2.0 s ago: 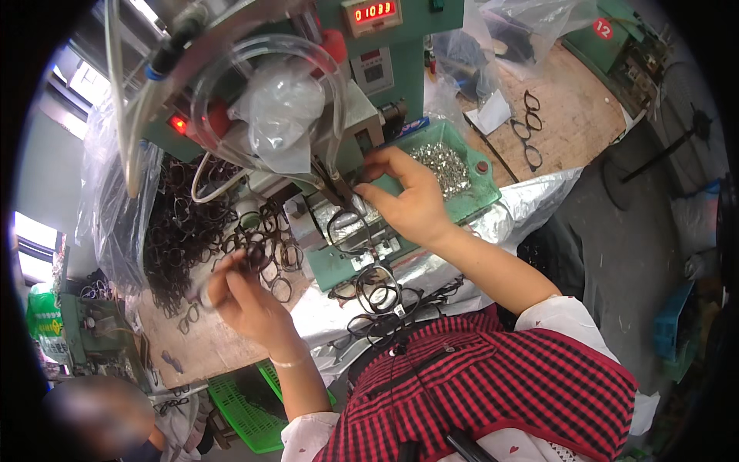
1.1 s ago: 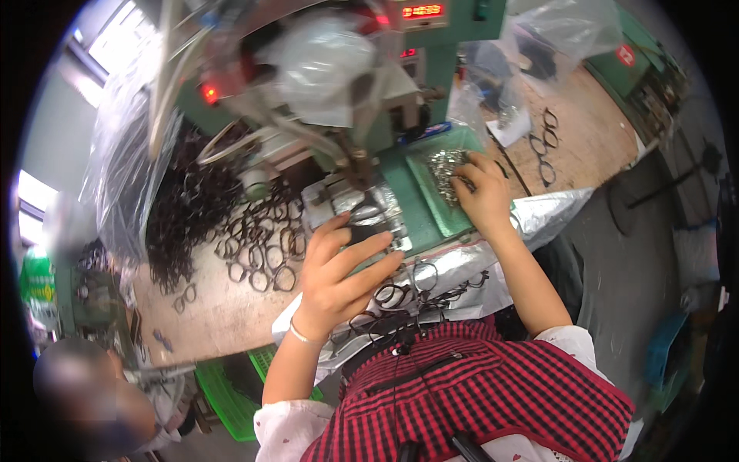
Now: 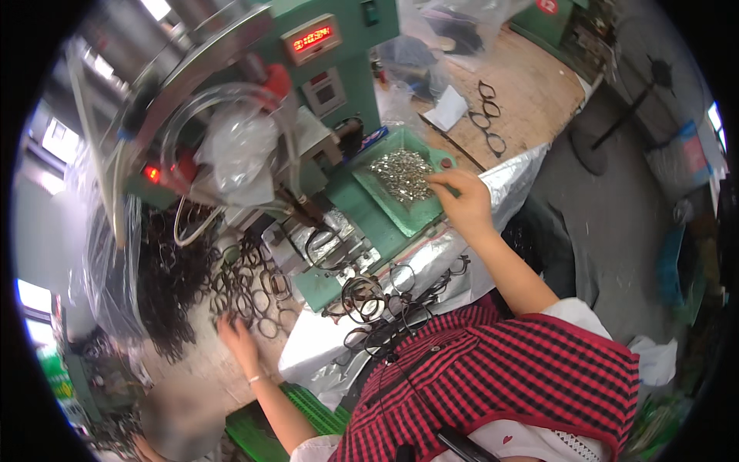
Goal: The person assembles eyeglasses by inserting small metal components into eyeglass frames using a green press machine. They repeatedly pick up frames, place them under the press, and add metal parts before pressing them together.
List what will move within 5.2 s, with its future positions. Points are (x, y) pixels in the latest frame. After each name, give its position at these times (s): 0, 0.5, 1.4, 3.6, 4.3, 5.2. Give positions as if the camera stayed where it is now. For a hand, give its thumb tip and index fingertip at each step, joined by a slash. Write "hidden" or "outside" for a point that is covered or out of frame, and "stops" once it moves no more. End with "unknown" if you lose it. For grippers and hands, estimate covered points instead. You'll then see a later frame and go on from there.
large clear bag of metal parts: hidden hidden hidden (404, 349) (344, 334) (355, 332)
white paper slip: (446, 109) (446, 109) (446, 109) hidden (314, 146) (444, 94)
dark eyeglass frame: (488, 132) (488, 132) (484, 114) hidden (460, 134) (460, 134)
small metal component: (427, 179) (326, 211) hidden hidden hidden hidden
left hand: (237, 321)/(227, 314) (250, 306)/(240, 298) (275, 327)/(278, 320) (416, 338)/(417, 317) (332, 329)/(331, 324) (341, 329)/(334, 318)
right hand: (432, 187)/(429, 180) (329, 208)/(329, 177) (477, 118)/(486, 112) (399, 153)/(387, 141) (317, 160)/(296, 154) (453, 115)/(448, 110)

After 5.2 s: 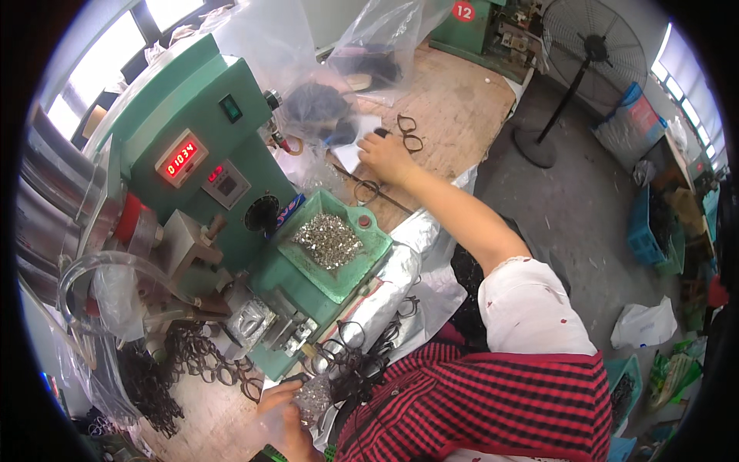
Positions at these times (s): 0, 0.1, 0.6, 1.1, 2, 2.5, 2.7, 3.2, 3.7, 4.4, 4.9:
large clear bag of metal parts: (307, 402) (306, 405) (292, 398) (285, 396) (276, 384) (284, 369) (310, 298) (315, 260) (306, 236) (299, 238) (298, 241)
small clear bag of metal parts: (323, 178) (323, 178) (314, 175) (353, 140) (351, 170) stops
left hand: (292, 403)/(286, 392) (294, 404)/(288, 394) (273, 397)/(270, 390) (269, 391)/(267, 385) (257, 379)/(276, 352) (254, 337)/(294, 316) (290, 289)/(318, 272) (305, 247)/(331, 233) (316, 274)/(290, 253) (315, 262)/(281, 234) (344, 340)/(338, 303)
right hand: (369, 162)/(363, 157) (364, 179)/(362, 171) (314, 159)/(318, 159) (356, 121)/(358, 120) (331, 155)/(321, 159) (285, 328)/(287, 315) (307, 239)/(308, 242) (350, 266)/(335, 239) (318, 203)/(321, 197) (296, 199)/(297, 191) (294, 181)/(297, 168)

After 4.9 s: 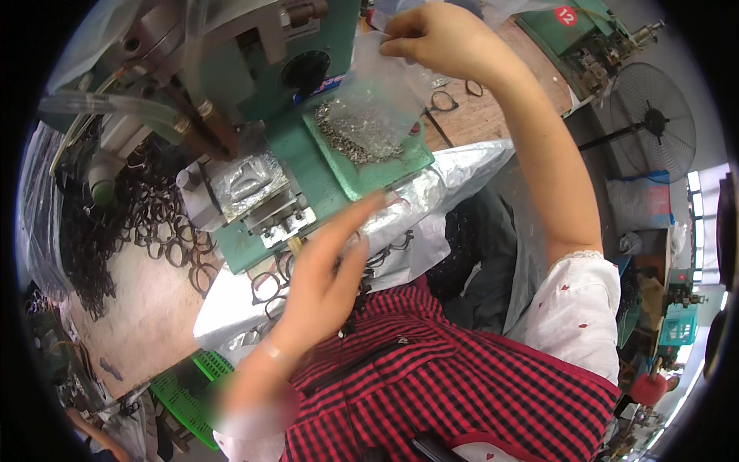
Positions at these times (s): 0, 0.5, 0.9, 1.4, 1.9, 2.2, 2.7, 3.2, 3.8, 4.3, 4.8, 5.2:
large clear bag of metal parts: (379, 98) (469, 11) (417, 40) (464, 44) (454, 43) stops
dark eyeglass frame: hidden hidden hidden (151, 261) (261, 211) (263, 205) (261, 209) (261, 209) (261, 209) hidden hidden hidden
dark eyeglass frame: hidden hidden hidden hidden hidden hidden hidden hidden (144, 246) (326, 351) (254, 208) (266, 207)
small metal component: hidden hidden hidden hidden hidden hidden (354, 162) (334, 186) (255, 149) (246, 167) hidden hidden
left hand: (357, 247)/(370, 200) (168, 288)/(167, 281) (201, 243)/(195, 247) (143, 252)/(133, 248) (277, 214)/(304, 231) (285, 208)/(302, 224) (154, 266)/(140, 250) (113, 234)/(117, 226) (137, 248)/(135, 237) (317, 390)/(326, 390) (284, 249)/(288, 239) (172, 329)/(151, 316)
right hand: (399, 40)/(400, 33) outside (431, 38)/(427, 26) (471, 60)/(474, 48) (369, 119)/(376, 115) (386, 110)/(388, 108) (364, 169)/(359, 157) (343, 198)/(343, 137) (262, 151)/(269, 103) (249, 178)/(256, 113) (342, 127)/(346, 115) (373, 121)/(371, 114)

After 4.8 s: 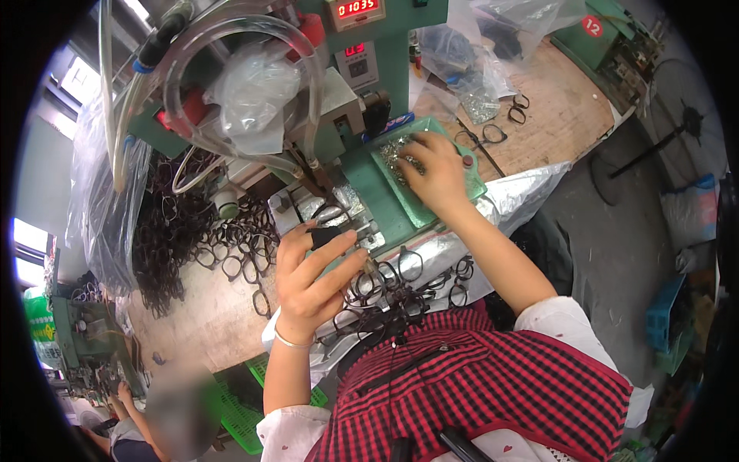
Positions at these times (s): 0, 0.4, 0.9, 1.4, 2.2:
dark eyeglass frame: (257, 290) (257, 290) (254, 286) (238, 264) (326, 236)
small metal component: hidden hidden (448, 166) (337, 182) hidden
left hand: (357, 264)/(362, 255) (248, 327)/(230, 314) (241, 289)/(242, 277) (218, 261)/(222, 249) (352, 274)/(355, 264)
right hand: (403, 164)/(406, 154) (429, 158)/(427, 152) (454, 174)/(454, 166) (341, 187)/(342, 167) (417, 167)/(417, 152)

